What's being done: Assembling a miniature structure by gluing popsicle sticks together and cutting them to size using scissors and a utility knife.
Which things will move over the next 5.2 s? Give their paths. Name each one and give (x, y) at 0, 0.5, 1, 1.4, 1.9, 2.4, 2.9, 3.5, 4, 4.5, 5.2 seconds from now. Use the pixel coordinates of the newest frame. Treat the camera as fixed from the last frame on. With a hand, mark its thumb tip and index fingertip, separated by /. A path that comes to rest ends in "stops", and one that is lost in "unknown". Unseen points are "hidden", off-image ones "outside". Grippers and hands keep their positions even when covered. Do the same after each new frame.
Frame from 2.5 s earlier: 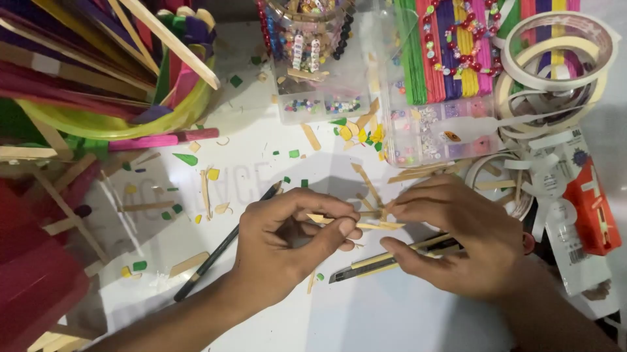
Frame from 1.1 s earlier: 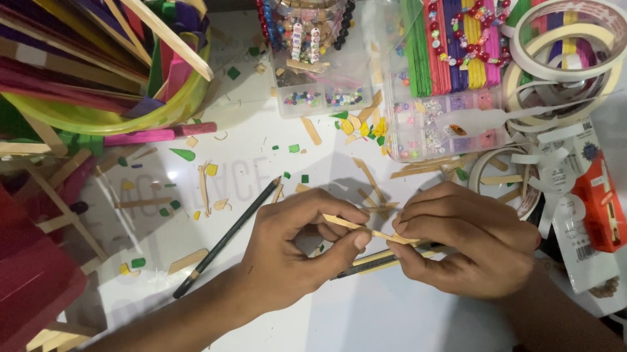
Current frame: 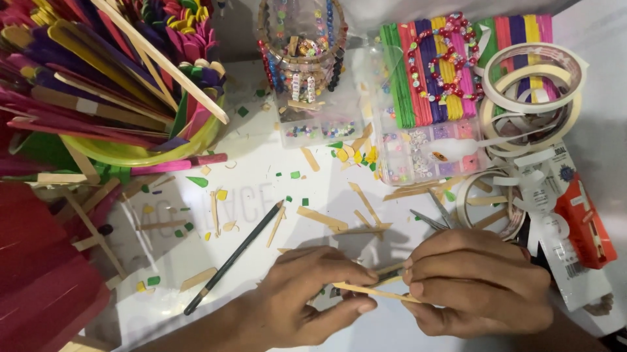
notched wooden stick piece: (375, 292) (372, 289) (371, 288) (373, 285) (376, 282) (377, 276) (383, 257) (372, 244) (373, 259) (365, 268) (368, 266)
left hand: (373, 305)/(369, 278) (367, 294)/(362, 278) (368, 293)/(362, 278) (370, 290)/(362, 275) (364, 284)/(357, 272) (361, 282)/(352, 258) (345, 261)/(340, 254) (339, 246)/(328, 255) (345, 258)/(334, 264) (354, 274)/(358, 265) (357, 270)/(358, 268)
right hand: (403, 298)/(410, 283) (398, 291)/(407, 275) (398, 291)/(405, 273) (398, 288)/(405, 272) (401, 284)/(409, 267) (403, 281)/(412, 260) (404, 294)/(410, 227) (399, 261)/(421, 239) (395, 264)/(409, 255) (389, 271)/(403, 265) (388, 267)/(402, 263)

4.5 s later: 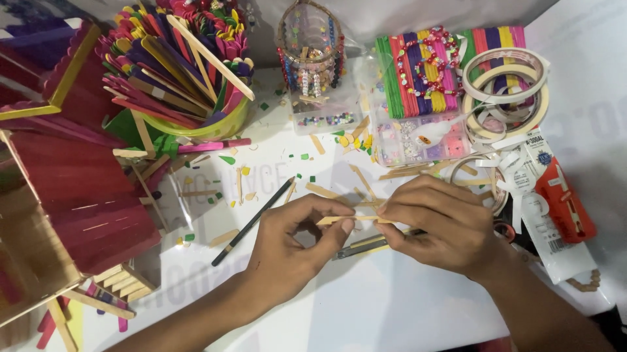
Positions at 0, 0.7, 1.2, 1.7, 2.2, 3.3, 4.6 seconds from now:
notched wooden stick piece: (357, 218) (360, 218) (360, 222) (358, 210) (357, 200) (347, 197) (363, 191)
notched wooden stick piece: hidden hidden hidden (319, 218) (319, 218) (324, 230) hidden
left hand: (348, 223)/(352, 217) (351, 221)/(352, 220) (353, 223)/(353, 224) (362, 279)/(357, 295) (291, 257)/(298, 234) (282, 233)/(289, 239) (320, 205)/(327, 203)
right hand: (375, 219)/(386, 213) (375, 218)/(386, 214) (379, 222)/(386, 220) (410, 297)/(405, 289) (371, 203)/(379, 199) (366, 198)/(370, 205) (390, 214)/(370, 221)

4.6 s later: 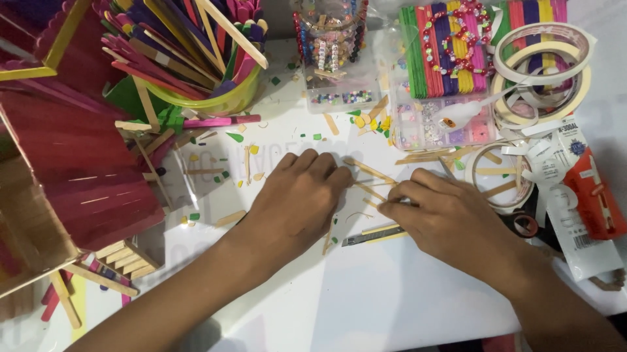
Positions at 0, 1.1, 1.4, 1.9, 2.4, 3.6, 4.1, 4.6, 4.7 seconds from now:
notched wooden stick piece: (376, 174) (365, 188) (363, 191) (356, 214) (236, 226) (224, 222) (286, 237) (339, 215) (335, 210)
popsicle stick house: (57, 186) (0, 206) (7, 204) (77, 200) (61, 205) (46, 206) (98, 209) stops
left hand: (330, 187)/(337, 185) outside outside (161, 300)/(83, 307) (184, 291)/(170, 280) (196, 289)/(190, 291) (262, 309)/(264, 276) (353, 220)/(354, 211) (346, 221)/(348, 211)
right hand: (405, 200)/(383, 207) (386, 186)/(390, 186) (383, 200)/(385, 196) (382, 228)/(375, 223) (266, 237)/(275, 241) (253, 222)/(255, 225) (311, 234)/(317, 235) (371, 221)/(377, 220) (369, 219)/(377, 214)

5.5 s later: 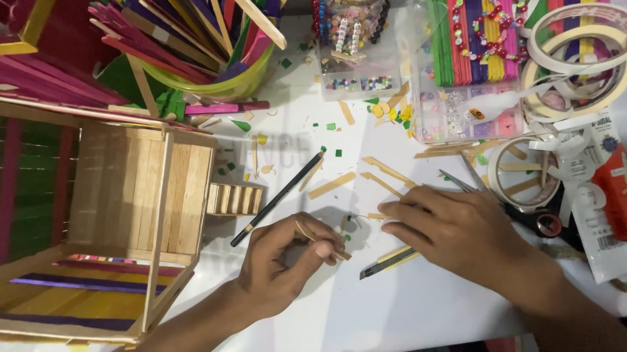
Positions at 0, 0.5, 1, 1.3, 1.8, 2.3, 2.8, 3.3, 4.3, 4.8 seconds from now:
notched wooden stick piece: (319, 242) (313, 239) (313, 241) (313, 240) (316, 239) (344, 213) (349, 198) (356, 181) stops
notched wooden stick piece: (390, 172) (390, 172) (387, 177) (401, 171) (405, 182) (400, 188) (389, 202) (383, 205) (381, 205) (395, 208)
notched wooden stick piece: (394, 174) (394, 174) (390, 178) (404, 172) (405, 185) (403, 187) (392, 204) (386, 207) (384, 207) (398, 210)
left hand: (326, 244)/(333, 241) (319, 242)/(327, 240) (319, 243)/(327, 241) (319, 243)/(328, 240) (323, 243)/(330, 241) (357, 241)/(350, 197) (405, 237)/(378, 209) (386, 223)/(376, 209) (384, 219)/(375, 206) (394, 228)/(390, 212)
right hand: (385, 226)/(384, 215) (365, 249)/(362, 238) (416, 185)/(416, 192) (428, 180)/(427, 176) (414, 206)/(424, 188) (420, 211)/(418, 199) (414, 216)/(416, 216) (404, 213)/(405, 219) (403, 212)/(398, 219) (405, 223)/(407, 213)

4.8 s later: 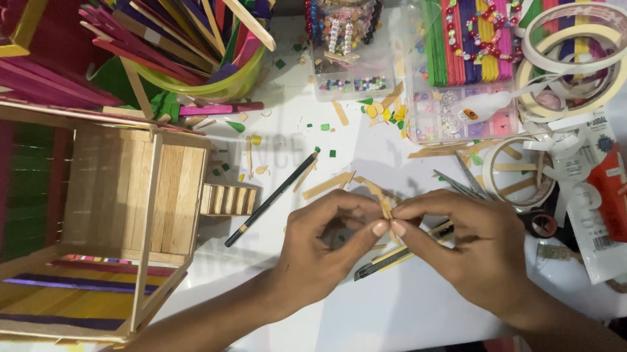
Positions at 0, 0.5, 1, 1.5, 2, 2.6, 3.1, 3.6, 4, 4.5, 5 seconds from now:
notched wooden stick piece: (386, 208) (385, 206) (393, 208) (399, 205) (413, 201) (415, 201) (382, 240) (387, 246) (384, 246) (379, 228) (385, 224)
notched wooden stick piece: (389, 210) (389, 208) (397, 210) (402, 208) (412, 210) (414, 210) (384, 237) (390, 246) (388, 246) (395, 232) (397, 227)
left hand: (384, 228)/(381, 213) (390, 234)/(378, 229) (386, 232)/(379, 227) (388, 233)/(386, 225) (386, 232)/(391, 223) (384, 229)/(386, 220) (381, 221)/(379, 218) (381, 230)/(382, 224) (379, 232)/(380, 225) (374, 230)/(376, 219) (371, 223)/(373, 219)
right hand: (397, 224)/(399, 214) (397, 223)/(398, 213) (398, 224)/(404, 212) (401, 223)/(411, 212) (408, 224)/(424, 207) (410, 220)/(411, 212) (390, 245)/(396, 218) (399, 239)/(399, 234) (400, 241)/(398, 236) (407, 233)/(402, 227) (417, 223)/(408, 221)

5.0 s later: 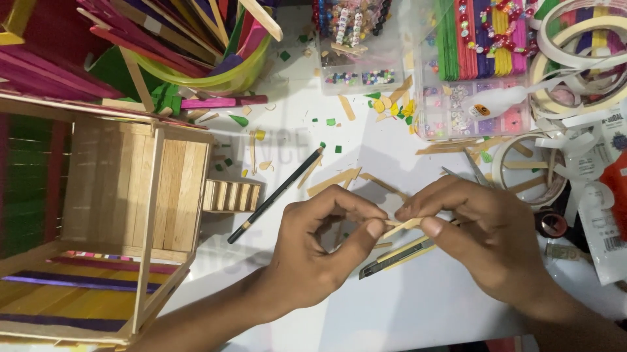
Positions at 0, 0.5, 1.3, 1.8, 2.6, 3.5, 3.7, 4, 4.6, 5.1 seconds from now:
notched wooden stick piece: (392, 224) (409, 232) (408, 195) (382, 164) (362, 180) (348, 186) (370, 198) (398, 209) (384, 152) (363, 177)
notched wooden stick piece: (404, 227) (407, 242) (446, 223) (430, 195) (386, 191) (410, 177) (398, 169) stops
left hand: (378, 223)/(379, 218) (390, 241)/(400, 225) (370, 213)/(376, 198) (353, 187)/(359, 170) (383, 215)/(387, 197) (354, 208)/(354, 197) (366, 222)/(368, 213) (373, 227)/(383, 218) (347, 218)/(345, 211) (331, 219)/(334, 236)
right hand: (424, 223)/(414, 221) (434, 217)/(430, 211) (544, 262)/(501, 237) (474, 226)/(485, 234) (408, 214)/(410, 196) (427, 192)/(425, 187) (418, 185)/(417, 169) (421, 227)/(415, 186) (427, 190)/(415, 165) (377, 242)/(378, 234)

